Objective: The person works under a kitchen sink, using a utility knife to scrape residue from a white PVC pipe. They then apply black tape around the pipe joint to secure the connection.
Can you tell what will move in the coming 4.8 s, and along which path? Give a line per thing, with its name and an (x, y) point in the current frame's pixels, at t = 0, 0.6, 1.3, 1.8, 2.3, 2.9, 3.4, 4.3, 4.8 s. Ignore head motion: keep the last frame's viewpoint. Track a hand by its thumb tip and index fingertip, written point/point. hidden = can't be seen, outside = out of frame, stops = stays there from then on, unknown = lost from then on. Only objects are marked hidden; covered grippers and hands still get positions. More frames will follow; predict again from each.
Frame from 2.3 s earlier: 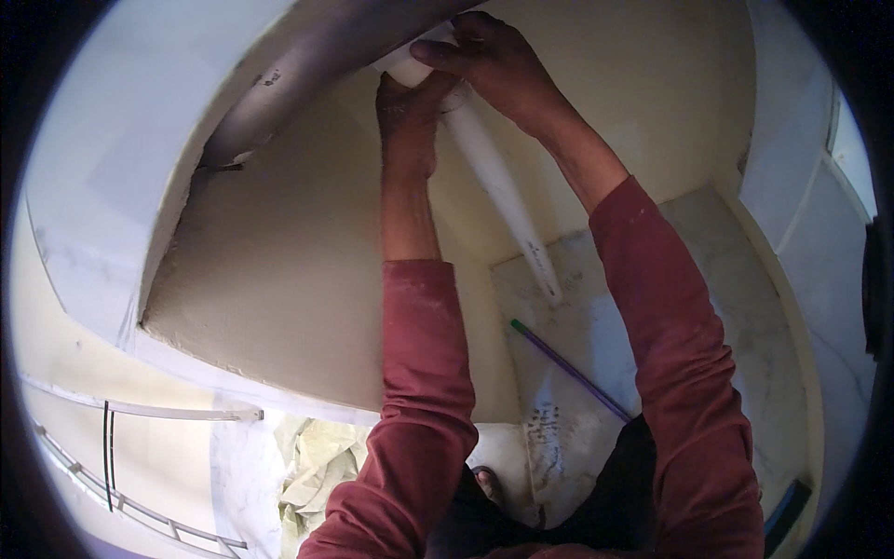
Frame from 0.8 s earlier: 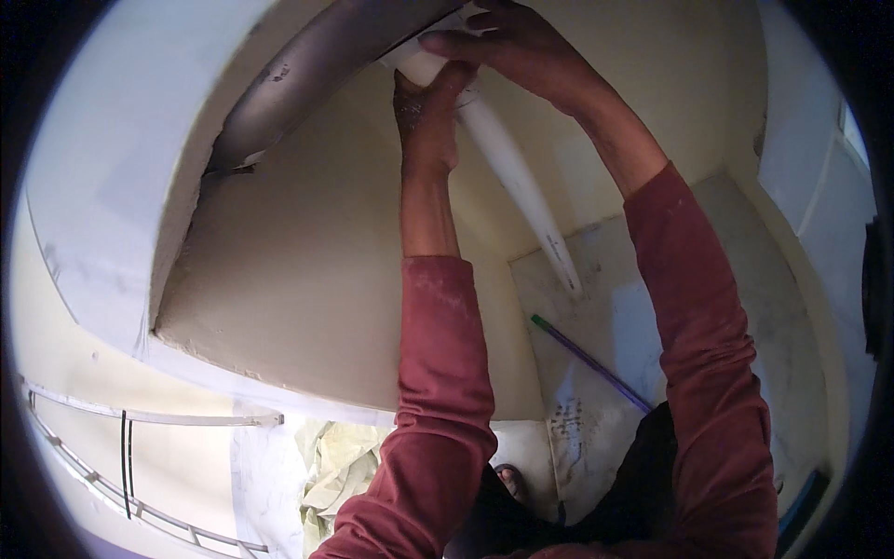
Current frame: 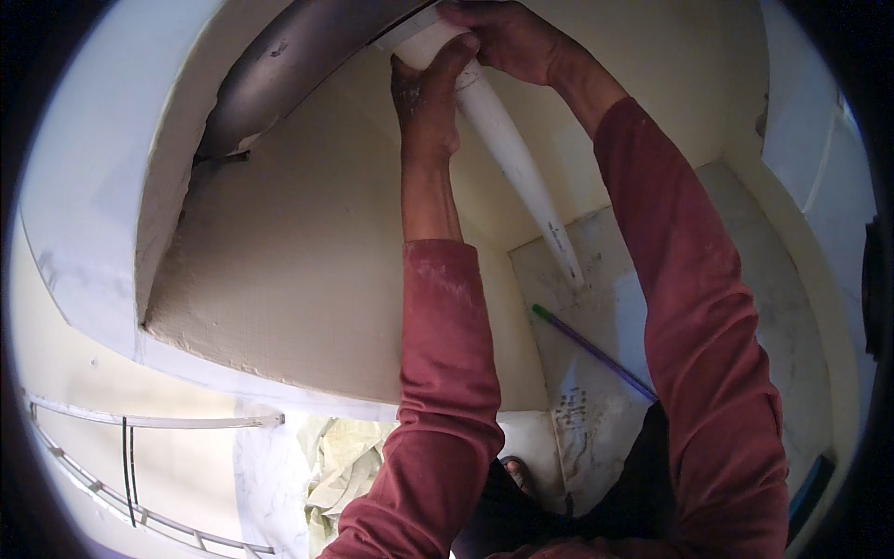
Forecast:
sealing tape: (419, 21) (413, 26) (419, 23) (418, 21) (416, 21) (415, 20) (490, 19) (398, 30) (413, 30)
right hand: (438, 3)/(422, 15) (427, 8)/(403, 9) (426, 9)/(412, 9) (382, 46)/outside (391, 39)/outside (415, 24)/(410, 5) outside (416, 12)/outside (457, 14)/(454, 15)

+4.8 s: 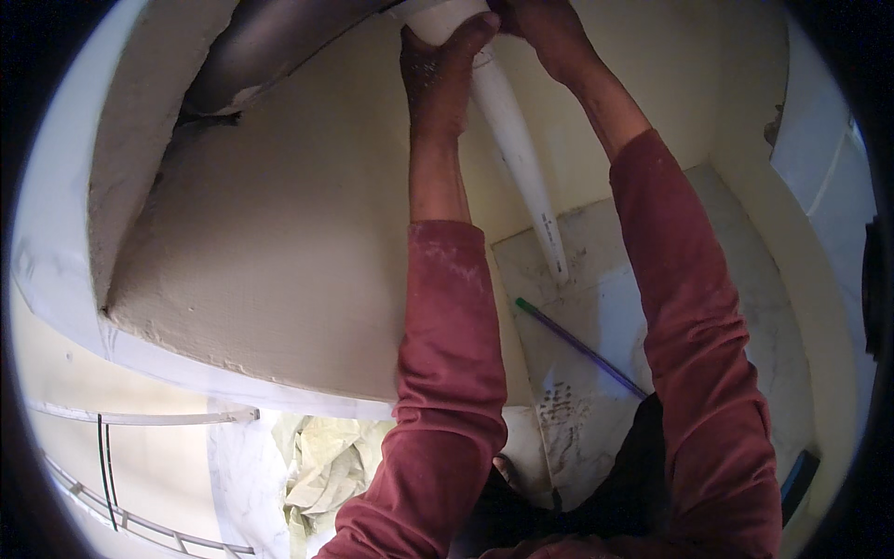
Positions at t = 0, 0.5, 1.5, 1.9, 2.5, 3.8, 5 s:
sealing tape: (430, 6) (463, 5) hidden hidden hidden hidden hidden
left hand: (502, 23)/outside (477, 18)/(445, 4) (468, 24)/(445, 12) (493, 11)/outside (500, 23)/(458, 2) (489, 28)/(451, 9) (476, 28)/(446, 12)
right hand: outside (428, 8)/outside (390, 11)/outside outside outside outside outside

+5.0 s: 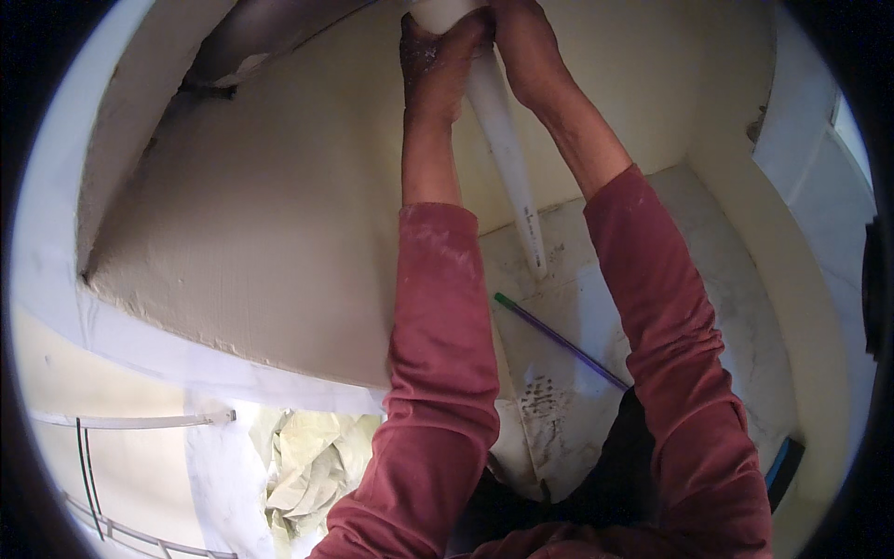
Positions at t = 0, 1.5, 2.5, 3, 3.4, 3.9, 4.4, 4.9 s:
left hand: (486, 13)/outside outside outside outside outside outside (496, 8)/outside (476, 4)/outside
right hand: outside (447, 38)/(448, 11) (456, 31)/(441, 4) (445, 37)/(442, 13) (442, 38)/(442, 13) outside outside outside

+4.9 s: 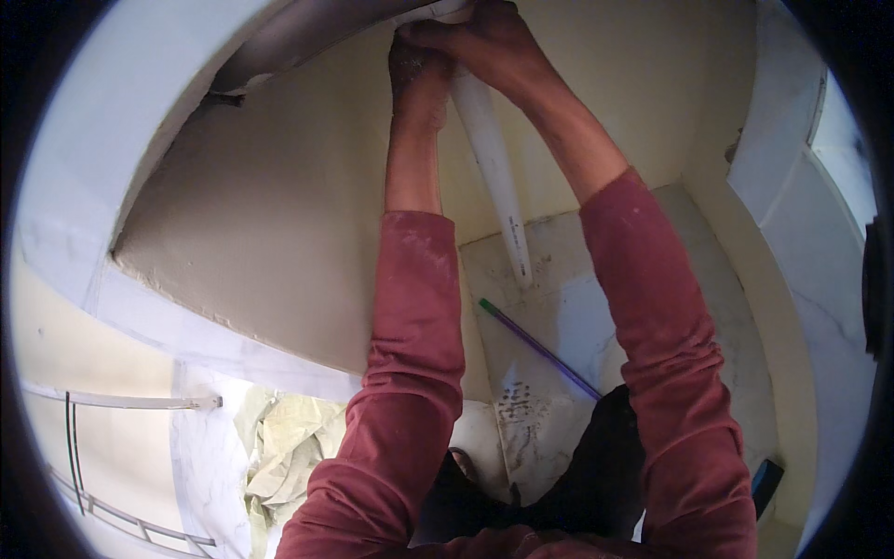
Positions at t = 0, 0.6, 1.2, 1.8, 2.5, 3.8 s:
left hand: (458, 29)/(451, 20) (482, 35)/(451, 10) (478, 36)/(455, 17) (484, 39)/(452, 12) (489, 26)/(456, 4) (481, 35)/(451, 6)
right hand: (415, 22)/outside (410, 16)/(409, 13) (411, 19)/outside (420, 6)/outside outside (432, 6)/outside

